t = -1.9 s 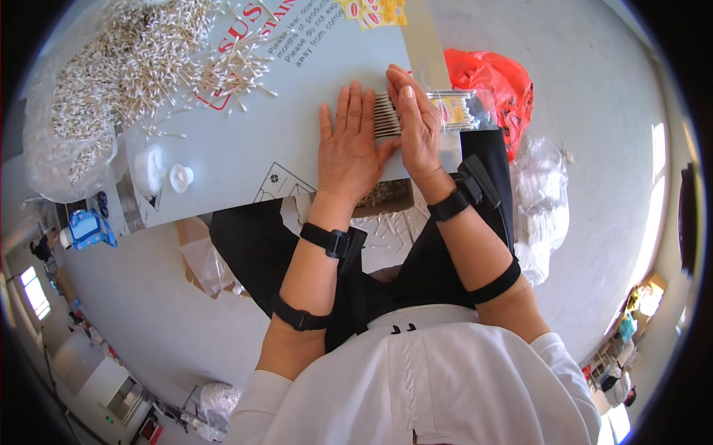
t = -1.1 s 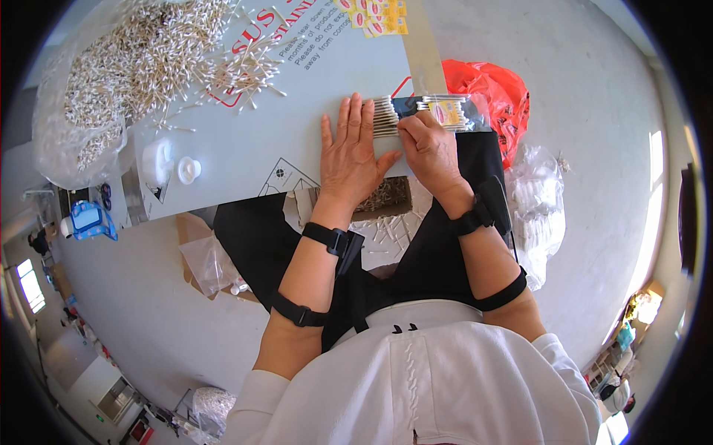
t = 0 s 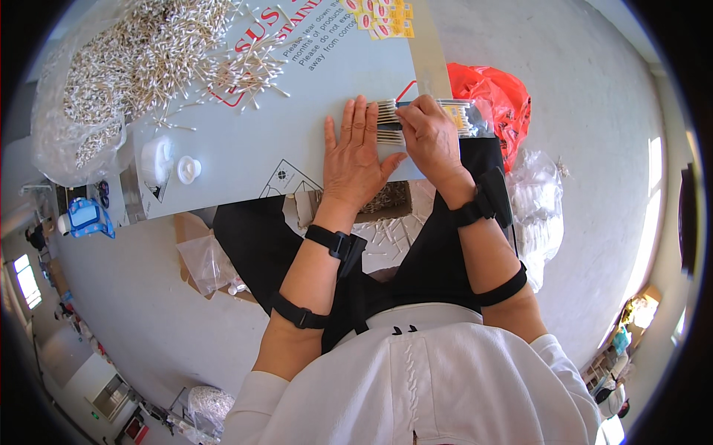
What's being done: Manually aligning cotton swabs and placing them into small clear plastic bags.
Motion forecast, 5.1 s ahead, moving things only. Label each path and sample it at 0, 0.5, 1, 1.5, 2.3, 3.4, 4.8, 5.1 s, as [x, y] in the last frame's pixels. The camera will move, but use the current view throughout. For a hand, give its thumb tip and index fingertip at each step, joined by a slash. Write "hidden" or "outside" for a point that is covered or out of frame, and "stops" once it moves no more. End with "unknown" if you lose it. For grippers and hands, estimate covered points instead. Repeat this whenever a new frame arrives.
first bunch of cotton swabs: [383, 121] [383, 121] [384, 121] [384, 123] [386, 126] hidden [423, 119] [428, 118]
right hand: [403, 118]/[401, 113] [407, 126]/[401, 120] [402, 117]/[399, 110] [399, 105]/[397, 98] [407, 144]/[400, 110] [438, 133]/[454, 94] [465, 104]/[462, 90] [461, 103]/[452, 91]

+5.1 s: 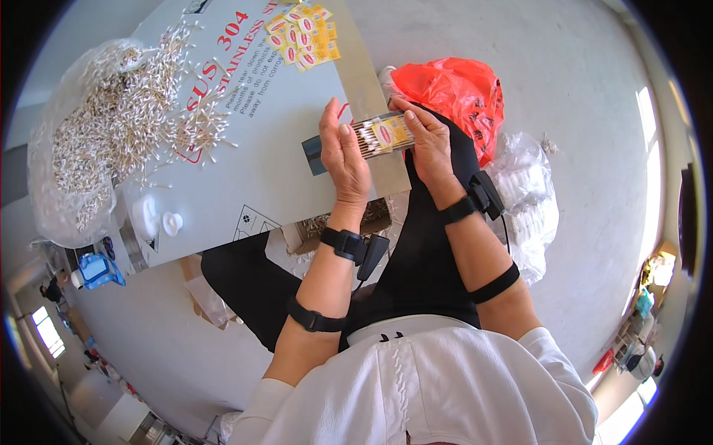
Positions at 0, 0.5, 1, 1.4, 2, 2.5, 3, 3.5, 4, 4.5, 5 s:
first bunch of cotton swabs: [367, 138] [387, 133] hidden hidden hidden hidden hidden hidden hidden hidden hidden
small clear plastic bag with yellow label: [392, 131] [398, 131] [399, 129] [402, 130] [413, 127] [395, 129] stops
left hand: [342, 124]/[336, 100] [359, 120]/[350, 95] [352, 125]/[342, 97] [364, 120]/[354, 94] [381, 116]/[368, 94] [218, 154]/[199, 148] [255, 168]/[226, 148] [274, 169]/[270, 157] [261, 152]/[250, 147] [245, 151]/[235, 139] [264, 144]/[264, 141]
right hand: [406, 111]/[396, 100] [411, 111]/[398, 99] [430, 106]/[412, 107] [425, 117]/[414, 115] [432, 113]/[428, 111] [340, 146]/[336, 136] [284, 131]/[273, 96] [298, 164]/[298, 160] [294, 167]/[296, 163] [293, 170]/[293, 162] [292, 158]/[292, 155]

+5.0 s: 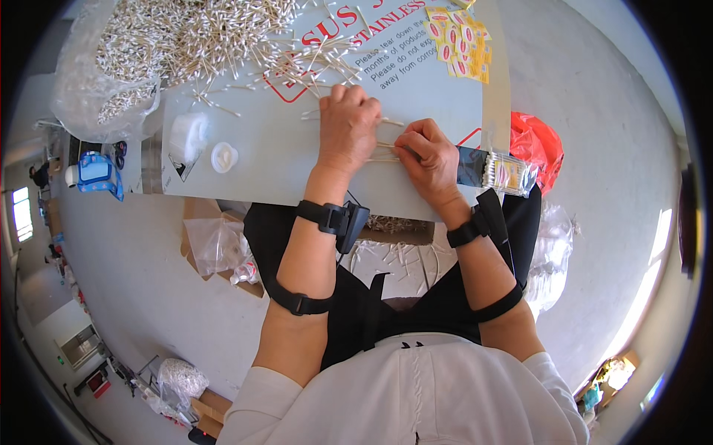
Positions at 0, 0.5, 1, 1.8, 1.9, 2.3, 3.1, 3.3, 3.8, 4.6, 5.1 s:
second bunch of cotton swabs: [385, 152] [374, 146] [374, 148] [373, 146] [375, 146] [374, 146] [391, 143] [392, 142] [388, 145] [413, 149] [412, 148]
left hand: [371, 120]/[375, 118] [317, 128]/[312, 110] [327, 104]/[325, 87] [311, 103]/[306, 105] [335, 105]/[331, 107] [342, 92]/[339, 85] [374, 127]/[378, 120] [373, 125]/[377, 116] [374, 128]/[368, 108] [413, 160]/[400, 115] [422, 193]/[411, 139]
right hand: [399, 150]/[402, 147] [399, 149]/[401, 147] [399, 152]/[401, 151] [400, 153]/[403, 152] [402, 153]/[403, 152] [402, 154]/[403, 152] [420, 124]/[420, 109] [421, 129]/[423, 125] [413, 121]/[409, 112] [474, 122]/[455, 104] [470, 138]/[453, 119]

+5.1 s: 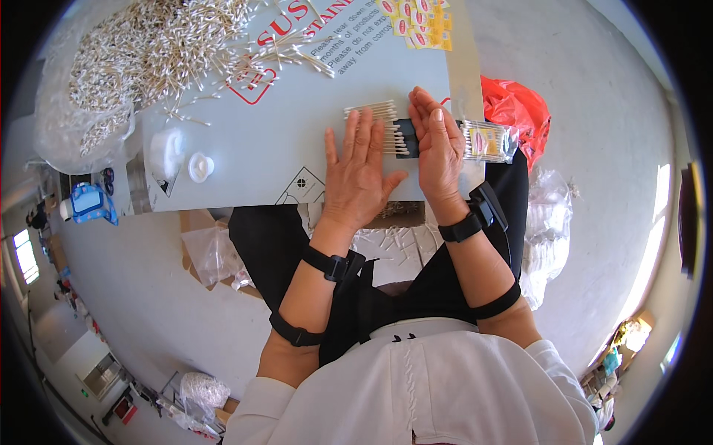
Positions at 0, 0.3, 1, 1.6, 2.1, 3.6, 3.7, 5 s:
second bunch of cotton swabs: [381, 128] [381, 127] [380, 131] [380, 136] [378, 136] [391, 147] stops
left hand: [400, 173]/[378, 119] [393, 144]/[367, 94] [366, 137]/[367, 130] [354, 118]/[354, 116] [360, 152]/[359, 147] [334, 116]/[340, 88] [337, 117]/[342, 89] [342, 140]/[338, 129]

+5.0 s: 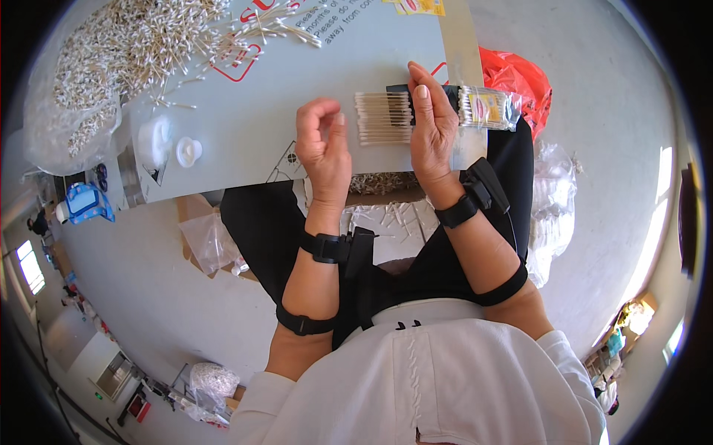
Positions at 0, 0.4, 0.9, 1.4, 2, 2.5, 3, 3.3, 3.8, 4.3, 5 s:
left hand: [333, 111]/[328, 100] [354, 138]/[353, 137] [339, 148]/[336, 146] [357, 208]/[357, 205] [400, 143]/[381, 87] [373, 100]/[347, 65] [405, 144]/[383, 87] unknown
right hand: [420, 88]/[413, 70] [389, 143]/[394, 141] [390, 142]/[395, 142] [429, 118]/[431, 115] [448, 111]/[439, 86] [430, 89]/[422, 65] [446, 106]/[439, 94] [424, 135]/[422, 131] [416, 119]/[414, 117] [419, 113]/[412, 112] [420, 133]/[418, 130]

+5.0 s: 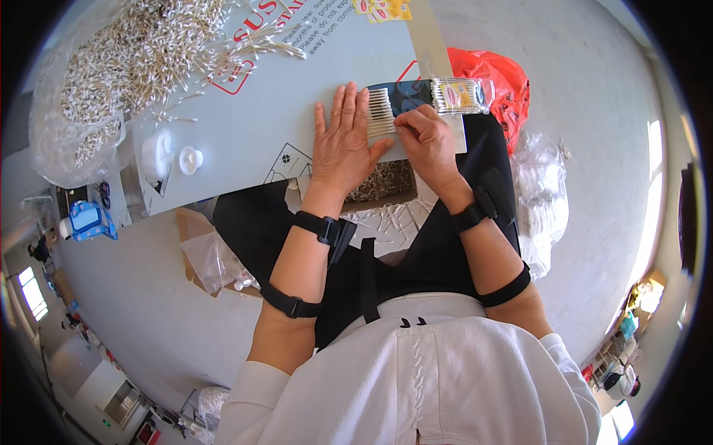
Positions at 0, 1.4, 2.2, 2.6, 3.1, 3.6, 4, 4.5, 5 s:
second bunch of cotton swabs: [375, 115] [376, 115] [375, 115] [377, 115] [376, 120] [376, 119] [389, 100] hidden hidden
pair of cotton swabs: hidden hidden hidden [377, 94] [371, 87] [361, 69] stops
right hand: [401, 128]/[398, 125] [398, 119]/[394, 112] [394, 116]/[392, 110] [393, 105]/[391, 98] [380, 79]/[382, 79] [396, 101]/[392, 83] [404, 94]/[401, 74] [446, 90]/[445, 65] [445, 91]/[441, 66]

